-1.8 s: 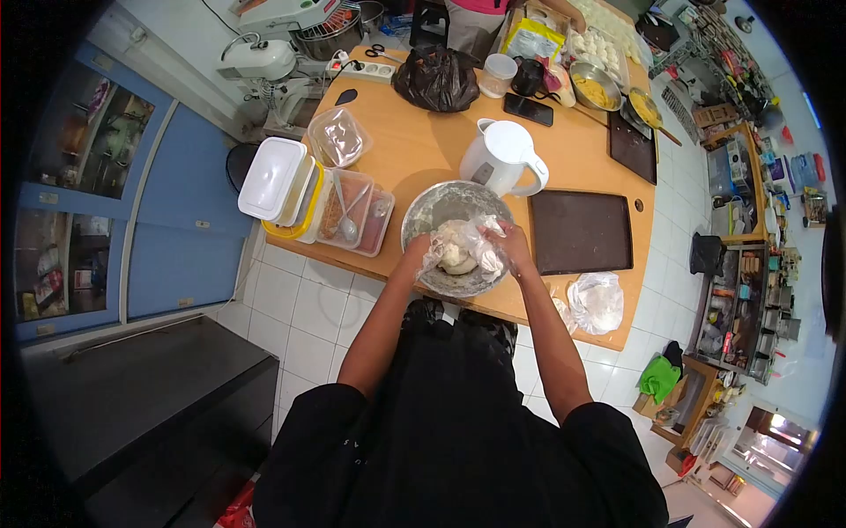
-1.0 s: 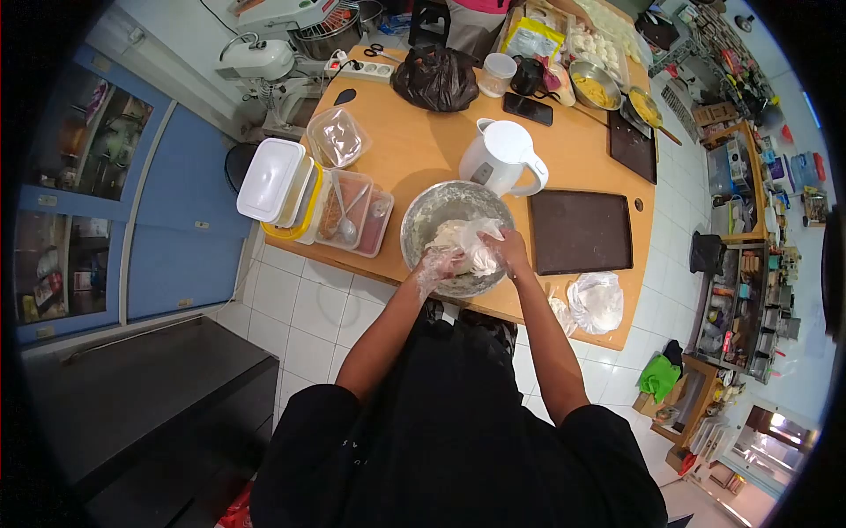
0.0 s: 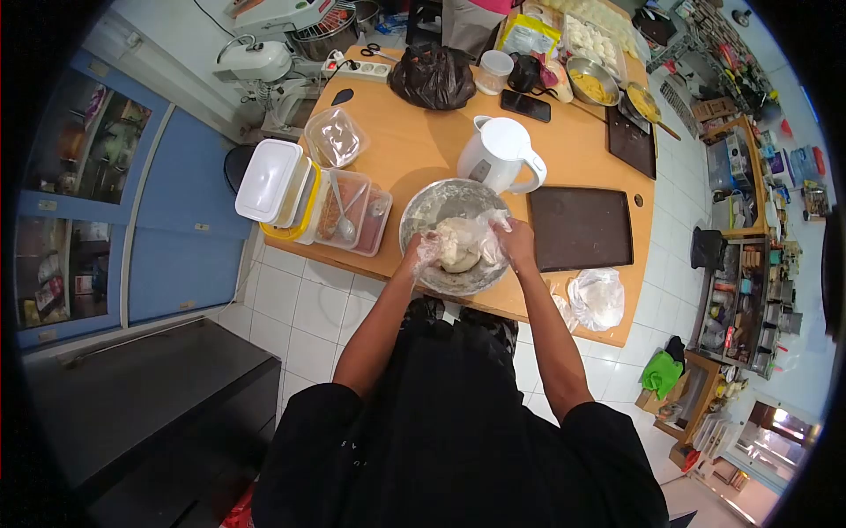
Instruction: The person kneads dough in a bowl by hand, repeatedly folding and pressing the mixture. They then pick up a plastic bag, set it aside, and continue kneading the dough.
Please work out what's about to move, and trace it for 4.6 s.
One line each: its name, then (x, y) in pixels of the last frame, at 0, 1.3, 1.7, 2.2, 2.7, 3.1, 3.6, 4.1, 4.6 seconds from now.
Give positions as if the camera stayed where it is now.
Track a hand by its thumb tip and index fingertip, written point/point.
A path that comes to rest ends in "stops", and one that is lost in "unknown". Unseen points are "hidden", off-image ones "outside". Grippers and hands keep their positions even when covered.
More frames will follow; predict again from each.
clear floury plastic bag: (478, 236) (472, 235) (473, 241) (485, 255) (486, 257) (477, 264) (465, 252) stops
right hand: (490, 224)/(507, 221) (483, 216)/(495, 216) (486, 234)/(500, 227) (484, 254)/(495, 250) (483, 254)/(497, 250) (474, 260)/(469, 258) (463, 249)/(473, 246) (459, 248)/(467, 245) (464, 242)/(481, 239)

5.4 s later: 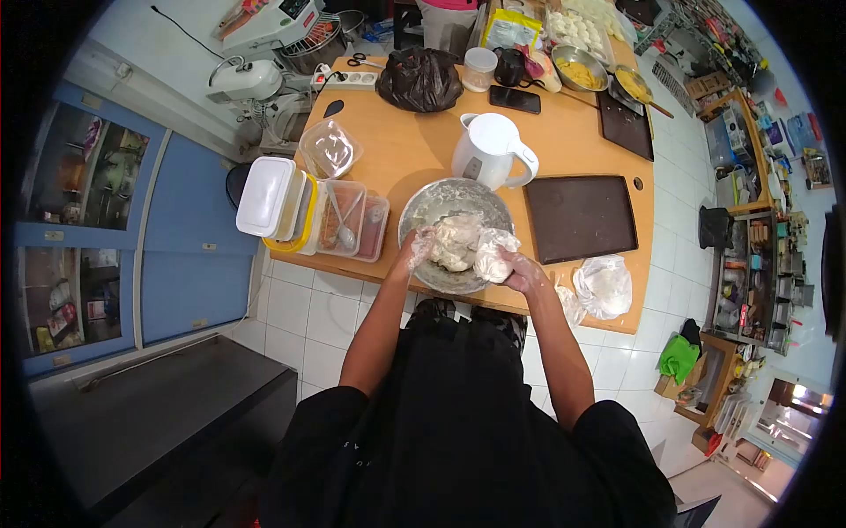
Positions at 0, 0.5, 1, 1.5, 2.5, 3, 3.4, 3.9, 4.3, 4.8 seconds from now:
clear floury plastic bag: (493, 255) (491, 263) (494, 258) (497, 248) (472, 232) (453, 241) (452, 243) (451, 251) (447, 252) (451, 243)
right hand: (497, 247)/(487, 244) (489, 257)/(493, 254) (492, 249)/(502, 252) (500, 231)/(509, 244) (479, 220)/(485, 221) (458, 231)/(468, 226) (458, 230)/(467, 229) (452, 240)/(461, 233) (446, 241)/(456, 234) (458, 246)/(456, 240)

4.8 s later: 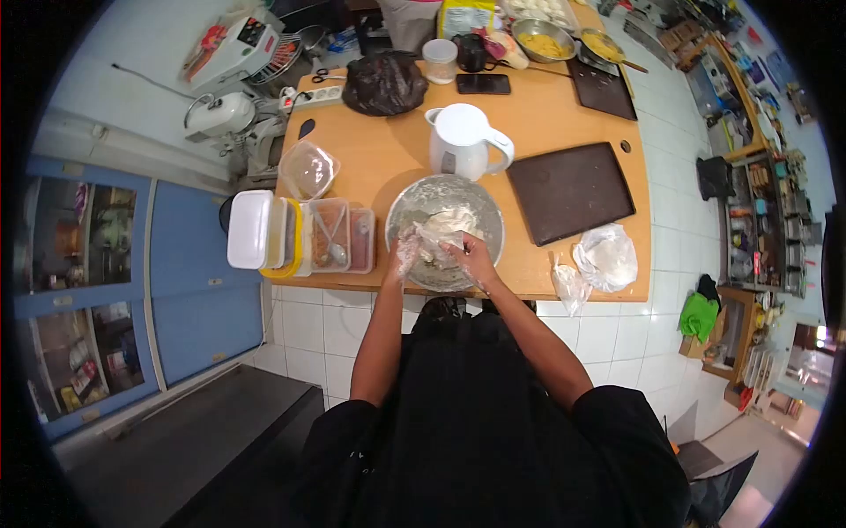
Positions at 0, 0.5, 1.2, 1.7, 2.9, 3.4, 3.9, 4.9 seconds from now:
white dough lump: (448, 232) (448, 232) (448, 232) (453, 235) (456, 237) (453, 236) (449, 243) (454, 250)
clear floury plastic bag: (438, 243) (474, 231) (607, 246) stops
left hand: (420, 238)/(421, 230) (420, 234)/(421, 225) (418, 234)/(421, 229) (443, 242)/(443, 219) (449, 242)/(450, 235) (441, 210)/(440, 206) (440, 250)/(442, 242) (439, 250)/(440, 244)
right hand: (444, 245)/(442, 239) (490, 241)/(488, 235) (616, 253)/(618, 250) (605, 267)/(618, 271) (495, 245)/(505, 224) stops

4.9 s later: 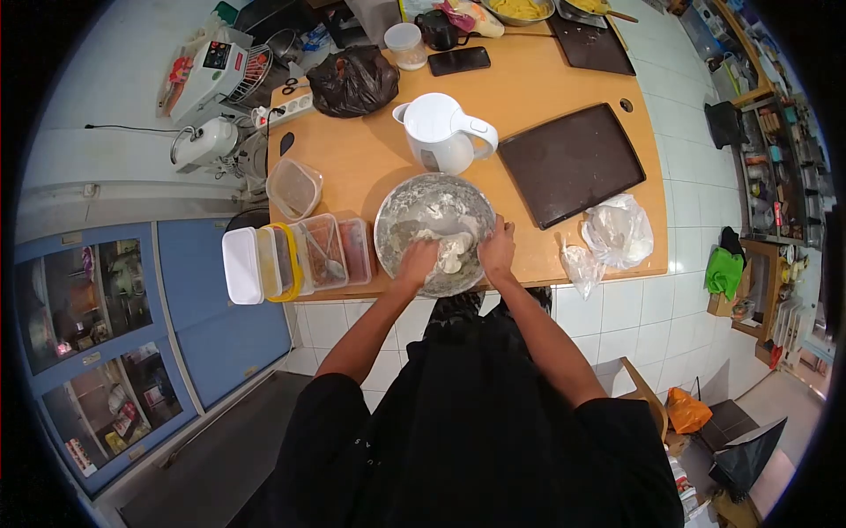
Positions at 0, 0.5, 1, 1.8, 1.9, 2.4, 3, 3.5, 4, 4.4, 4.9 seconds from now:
white dough lump: (448, 251) (447, 238) (453, 243) (447, 236) (445, 230) (436, 253) (430, 238) (443, 232) (440, 241) (437, 250) (439, 237)
left hand: (435, 251)/(436, 243) (441, 217)/(441, 212) (442, 245)/(441, 227) (444, 217)/(444, 209) (434, 213)/(433, 208) (429, 260)/(430, 245) (458, 217)/(451, 203) (438, 214)/(434, 197) (448, 221)/(449, 214) (421, 246)/(424, 236) (442, 233)/(445, 218)

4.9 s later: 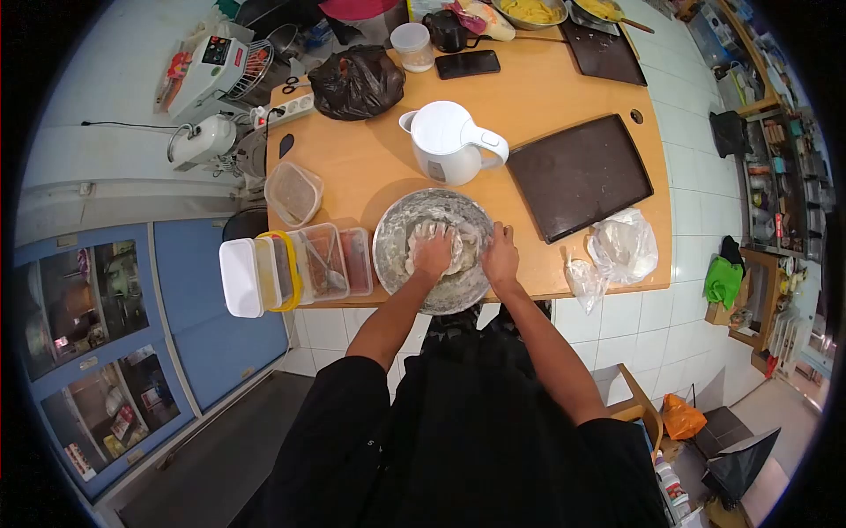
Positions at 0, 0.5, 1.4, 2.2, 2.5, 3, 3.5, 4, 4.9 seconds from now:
white dough lump: (443, 248) (446, 251) (447, 255) (448, 244) (447, 246) (447, 246) (454, 236) (447, 244) (439, 269)
left hand: (446, 244)/(449, 228) (439, 238)/(438, 234) (447, 247)/(445, 235) (434, 244)/(427, 225) (417, 245)/(419, 240) (430, 249)/(424, 238) (444, 235)/(444, 220) (407, 217)/(401, 212) (422, 267)/(424, 256)
right hand: (490, 246)/(495, 230) (490, 240)/(495, 230) (490, 243)/(496, 234) (487, 261)/(499, 246) (488, 265)/(498, 246) (485, 266)/(497, 247) (480, 268)/(489, 251) (484, 264)/(492, 247) (486, 255)/(496, 235)

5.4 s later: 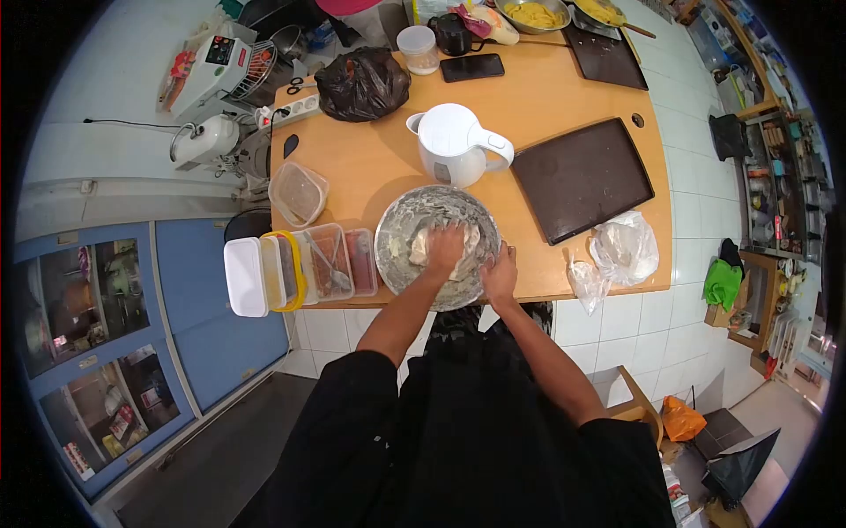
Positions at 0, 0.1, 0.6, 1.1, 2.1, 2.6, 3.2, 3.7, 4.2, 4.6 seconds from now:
white dough lump: (444, 249) (446, 243) (445, 261) (431, 260) (434, 260) (444, 255) (444, 256) (450, 247) (448, 263) (438, 270)
left hand: (458, 233)/(461, 222) (456, 219)/(456, 214) (451, 264)/(451, 249) (462, 255)/(464, 242) (462, 250)/(465, 241) (439, 254)/(446, 241) (444, 240)/(444, 230) (452, 205)/(456, 207) (436, 240)/(434, 228) (466, 266)/(469, 255)
right hand: (491, 257)/(499, 243) (491, 257)/(499, 243) (489, 257)/(499, 237) (490, 254)/(497, 241) (490, 250)/(497, 239) (502, 245)/(510, 234) (500, 246)/(507, 235) (499, 248)/(505, 238) (497, 248)/(503, 234) (493, 237)/(492, 221)

